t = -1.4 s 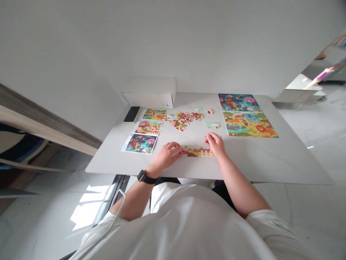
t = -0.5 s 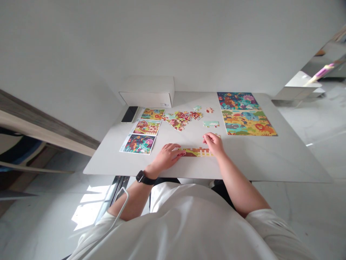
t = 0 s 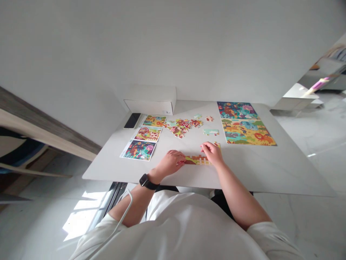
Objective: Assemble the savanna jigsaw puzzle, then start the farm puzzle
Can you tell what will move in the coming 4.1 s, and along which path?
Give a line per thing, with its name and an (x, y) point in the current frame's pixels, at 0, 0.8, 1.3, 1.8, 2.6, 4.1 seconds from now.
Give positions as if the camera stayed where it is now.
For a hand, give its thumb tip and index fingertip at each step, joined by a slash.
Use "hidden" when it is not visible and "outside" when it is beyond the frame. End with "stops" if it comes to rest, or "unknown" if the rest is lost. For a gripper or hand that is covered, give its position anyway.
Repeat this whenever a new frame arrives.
brown and pink corner puzzle piece: hidden (173, 130) (183, 132) (192, 142) (191, 145) (172, 160)
left hand: (184, 162)/(187, 163) (173, 135)/(172, 130) (181, 139)/(183, 132) (192, 145)/(188, 139) (189, 143)/(188, 143) (173, 163)/(178, 159)
right hand: (202, 145)/(200, 148) (201, 145)/(200, 149) (201, 142)/(200, 143) (194, 142)/(196, 144) (194, 143)/(194, 147) (195, 145)/(193, 146)

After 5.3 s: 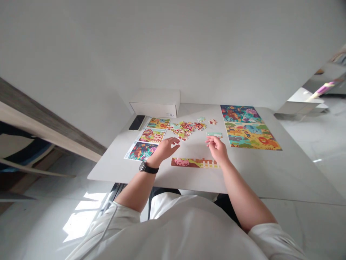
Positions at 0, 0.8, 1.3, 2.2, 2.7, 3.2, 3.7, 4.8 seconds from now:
red patterned puzzle piece: hidden hidden hidden hidden (200, 131) (203, 121) (200, 121) hidden
left hand: (179, 145)/(180, 144) (180, 138)/(183, 136) (181, 140)/(185, 138) (179, 139)/(182, 134) (179, 138)/(183, 135) (175, 135)/(175, 128) (175, 136)/(172, 127) (176, 137)/(178, 131)
right hand: (209, 143)/(206, 139) (222, 141)/(220, 141) (220, 143)/(217, 143) (201, 131)/(202, 125) (198, 136)/(198, 129) (204, 125)/(205, 122) (186, 131)/(184, 126) (185, 132)/(182, 128)

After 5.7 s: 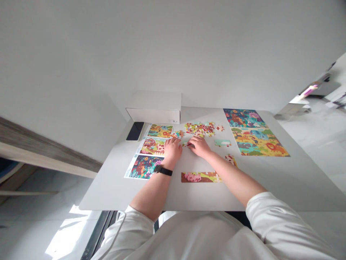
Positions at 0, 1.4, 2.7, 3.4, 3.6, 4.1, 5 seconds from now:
red and yellow roof puzzle piece: hidden hidden (190, 140) (199, 144) (200, 144) (195, 146) (194, 147)
left hand: (180, 145)/(182, 142) (186, 147)/(186, 143) (187, 141)/(183, 135) (190, 145)/(189, 140) (187, 149)/(186, 142) (186, 148)/(186, 145) (186, 148)/(187, 146)
right hand: (189, 147)/(187, 145) (190, 139)/(186, 136) (194, 142)/(188, 133) (203, 147)/(198, 144) (206, 145)/(201, 141) (199, 146)/(194, 144) (198, 148)/(193, 146)

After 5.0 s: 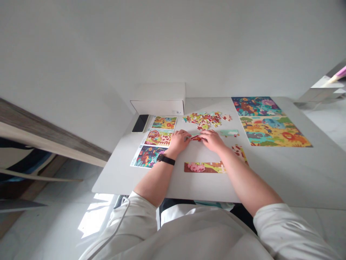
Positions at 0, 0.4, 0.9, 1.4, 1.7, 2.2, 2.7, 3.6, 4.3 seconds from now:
left hand: (190, 139)/(191, 136) (191, 140)/(195, 136) (193, 143)/(200, 138) (191, 142)/(200, 137) (191, 142)/(198, 138) (186, 129)/(186, 135) (184, 128)/(184, 137) stops
right hand: (202, 139)/(197, 137) (203, 140)/(198, 139) (206, 138)/(200, 138) (205, 138)/(199, 138) (204, 140)/(197, 139) (227, 118)/(221, 117) (213, 127)/(210, 124) (203, 108)/(205, 111) (205, 111)/(203, 108)

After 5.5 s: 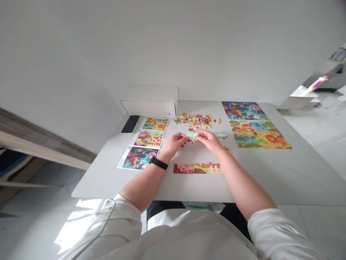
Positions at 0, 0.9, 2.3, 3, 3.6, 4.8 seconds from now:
left hand: (190, 137)/(186, 139) (189, 136)/(186, 138) (189, 147)/(192, 139) (190, 146)/(192, 139) stops
right hand: (197, 137)/(194, 132) (197, 140)/(191, 136) (201, 140)/(194, 137) (217, 133)/(211, 126) (216, 138)/(211, 133) (208, 116)/(205, 114)

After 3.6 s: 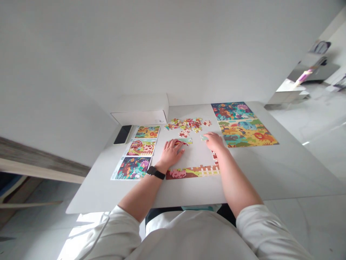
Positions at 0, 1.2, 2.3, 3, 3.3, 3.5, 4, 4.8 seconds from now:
mint green puzzle piece: hidden (198, 118) (199, 112) (198, 130) (193, 135) stops
left hand: (183, 150)/(184, 143) (183, 149)/(183, 143) (183, 149)/(183, 143) (191, 134)/(189, 133) (192, 138)/(189, 141) (190, 137)/(187, 141) (190, 137)/(187, 141) (185, 141)/(185, 135)
right hand: (207, 140)/(202, 136) (198, 119)/(196, 117) (198, 112)/(200, 111) (202, 128)/(202, 127) (197, 133)/(196, 132) (197, 134)/(196, 133) (197, 135)/(198, 131) (199, 139)/(195, 135)

